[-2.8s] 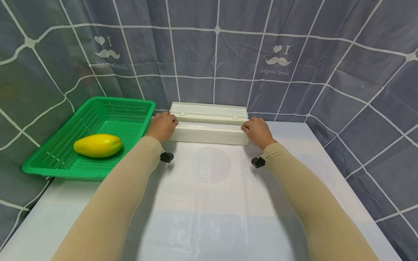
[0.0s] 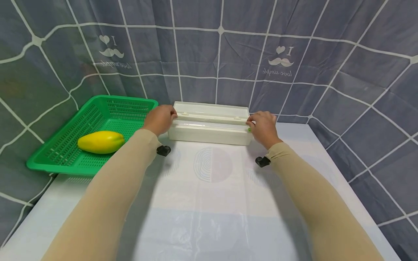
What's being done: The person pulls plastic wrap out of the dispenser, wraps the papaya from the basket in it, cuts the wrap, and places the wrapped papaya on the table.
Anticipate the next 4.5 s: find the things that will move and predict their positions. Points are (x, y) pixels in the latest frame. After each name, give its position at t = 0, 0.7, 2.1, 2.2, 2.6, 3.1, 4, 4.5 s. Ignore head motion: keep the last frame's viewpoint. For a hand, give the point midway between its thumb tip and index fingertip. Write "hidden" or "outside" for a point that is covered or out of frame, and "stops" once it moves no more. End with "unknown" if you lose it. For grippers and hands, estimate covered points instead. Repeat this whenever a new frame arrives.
clear plastic wrap sheet: (212, 123) (212, 120) (213, 113) (212, 113) (212, 110) (213, 108) (211, 108) (210, 120)
left hand: (174, 118) (172, 109) (164, 97) (164, 95) (162, 90) (159, 83) (147, 83) (147, 110)
right hand: (245, 123) (248, 117) (259, 105) (260, 104) (263, 98) (268, 92) (275, 93) (276, 123)

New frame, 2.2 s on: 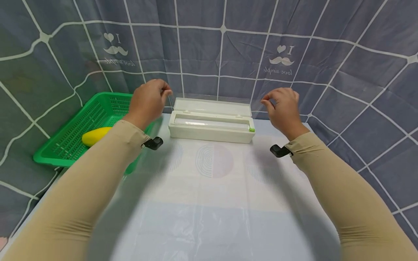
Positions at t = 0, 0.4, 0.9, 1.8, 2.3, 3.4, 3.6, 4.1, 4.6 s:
clear plastic wrap sheet: (215, 110) (215, 107) (216, 105) (215, 104) (213, 116) (209, 160) (209, 163) stops
left hand: (168, 92) (166, 87) (164, 80) (153, 80) (152, 106) (157, 185) (160, 187) (169, 190) (167, 192)
right hand: (261, 101) (264, 96) (269, 90) (277, 91) (278, 120) (254, 193) (253, 197) (252, 206) (250, 204)

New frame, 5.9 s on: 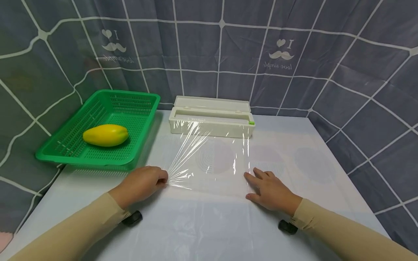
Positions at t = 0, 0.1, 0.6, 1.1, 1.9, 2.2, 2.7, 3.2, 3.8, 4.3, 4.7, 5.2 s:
left hand: (161, 186) (160, 186) (153, 186) (163, 189) (164, 190) (164, 188) (167, 182) (165, 181) (169, 173) (131, 127) (118, 128) (106, 135)

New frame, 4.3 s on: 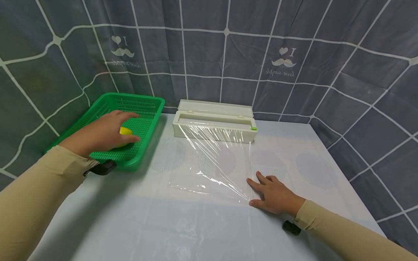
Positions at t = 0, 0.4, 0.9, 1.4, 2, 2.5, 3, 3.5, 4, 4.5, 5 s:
yellow papaya: (123, 133) (123, 133) (115, 137) (116, 137) (116, 137) (117, 136) (123, 123) (152, 113) (193, 134) (216, 158) (216, 163)
clear plastic wrap sheet: (213, 163) (213, 163) (212, 163) (212, 163) (212, 163) (212, 163) (212, 163) (211, 164) (213, 165) (216, 172) (219, 180)
left hand: (137, 129) (124, 129) (112, 136) (112, 135) (117, 135) (118, 133) (124, 119) (153, 111) (194, 133) (218, 157) (218, 164)

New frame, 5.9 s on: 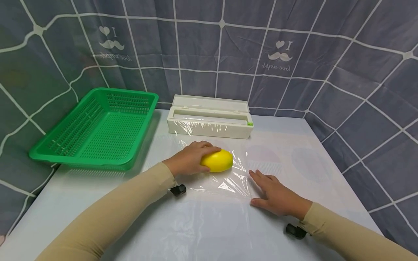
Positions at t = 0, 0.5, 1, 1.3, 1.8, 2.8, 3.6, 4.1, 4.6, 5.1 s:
clear plastic wrap sheet: (216, 177) (214, 176) (212, 176) (211, 175) (208, 175) (208, 161) (209, 149) (210, 145) stops
left hand: (213, 161) (210, 161) (204, 159) (183, 168) (160, 188) (157, 178) (163, 159) (164, 149) (165, 147) (165, 145)
right hand: (248, 187) (243, 193) (245, 198) (246, 199) (247, 200) (249, 188) (251, 165) (249, 151) (237, 149) (237, 153)

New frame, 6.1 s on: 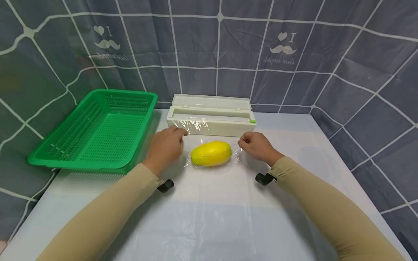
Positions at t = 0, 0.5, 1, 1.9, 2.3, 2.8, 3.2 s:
yellow papaya: (212, 154) (212, 151) (210, 149) (212, 146) stops
left hand: (184, 139) (200, 151) (200, 144) (203, 147) stops

